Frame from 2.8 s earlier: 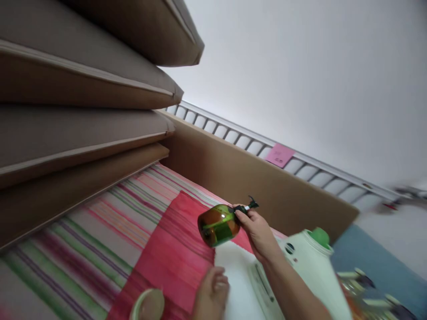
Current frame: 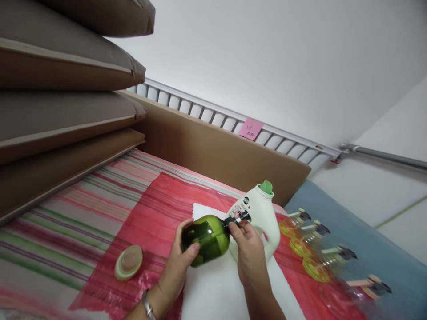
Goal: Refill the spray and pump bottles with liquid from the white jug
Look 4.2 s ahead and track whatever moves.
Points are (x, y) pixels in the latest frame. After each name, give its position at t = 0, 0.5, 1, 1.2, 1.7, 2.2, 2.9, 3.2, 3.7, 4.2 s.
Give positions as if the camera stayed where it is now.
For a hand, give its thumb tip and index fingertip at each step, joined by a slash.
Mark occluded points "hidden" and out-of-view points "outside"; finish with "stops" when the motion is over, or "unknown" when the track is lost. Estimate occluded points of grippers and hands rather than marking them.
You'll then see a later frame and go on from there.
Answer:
dark green bottle: (206, 240) (208, 243) (208, 241) (207, 240) (205, 239) (212, 247) (208, 265) (209, 268) (214, 276) (214, 277)
black pump head with tube: (237, 220) (239, 225) (240, 223) (239, 221) (240, 220) (237, 224) (226, 232) (241, 215) (219, 216) (204, 233)
left hand: (196, 240)/(192, 222) (198, 242)/(194, 223) (196, 237)/(196, 222) (196, 237)/(195, 222) (193, 234)/(194, 221) (207, 251)/(204, 232) (217, 294)/(211, 241) (217, 302)/(213, 246) (222, 315)/(219, 255) (221, 313)/(220, 256)
right hand: (231, 222)/(233, 222) (232, 223)/(231, 220) (234, 223)/(234, 215) (237, 223)/(240, 209) (239, 218)/(245, 205) (234, 225)/(236, 214) (224, 235)/(225, 225) (241, 215)/(242, 208) (216, 215)/(219, 211) (203, 222)/(203, 227)

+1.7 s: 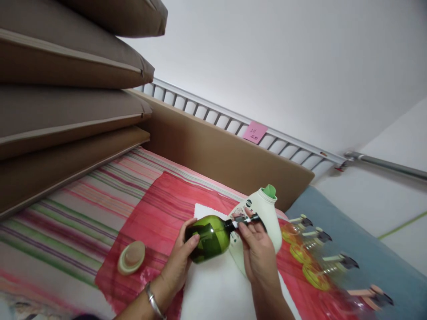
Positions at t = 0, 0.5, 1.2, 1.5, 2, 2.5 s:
dark green bottle: (208, 238) (214, 247) (210, 264) (210, 267) (215, 275) (215, 276)
black pump head with tube: (243, 221) (240, 225) (229, 232) (245, 217) (222, 217) (206, 232)
left hand: (197, 233)/(198, 220) (210, 250)/(206, 231) (218, 293)/(212, 241) (217, 301)/(214, 246) (222, 313)/(221, 255) (221, 312)/(221, 257)
right hand: (242, 220)/(248, 207) (237, 226)/(239, 215) (226, 236)/(228, 226) (244, 216)/(246, 210) (219, 215)/(222, 212) (206, 221)/(205, 226)

